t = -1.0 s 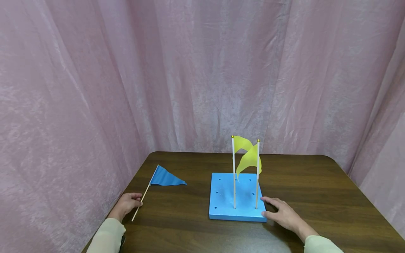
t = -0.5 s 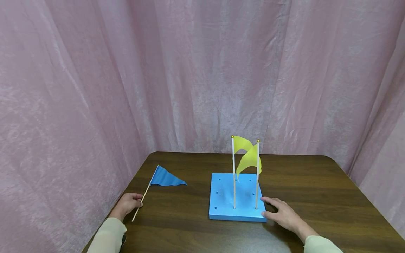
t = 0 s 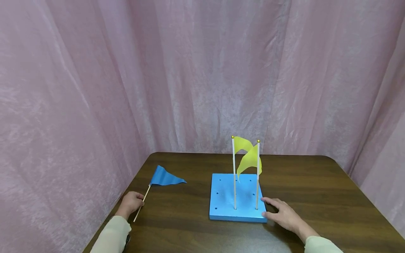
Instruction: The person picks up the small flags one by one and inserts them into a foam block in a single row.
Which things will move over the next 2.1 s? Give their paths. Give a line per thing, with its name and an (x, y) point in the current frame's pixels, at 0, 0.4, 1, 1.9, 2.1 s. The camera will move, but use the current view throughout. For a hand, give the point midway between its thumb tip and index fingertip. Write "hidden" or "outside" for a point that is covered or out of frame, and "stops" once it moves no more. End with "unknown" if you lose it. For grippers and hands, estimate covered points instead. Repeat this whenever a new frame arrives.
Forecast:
small blue pennant flag: (158, 180) (161, 179) (168, 168) (191, 149) (196, 148)
left hand: (142, 201) (145, 199) (155, 189) (181, 173) (186, 172)

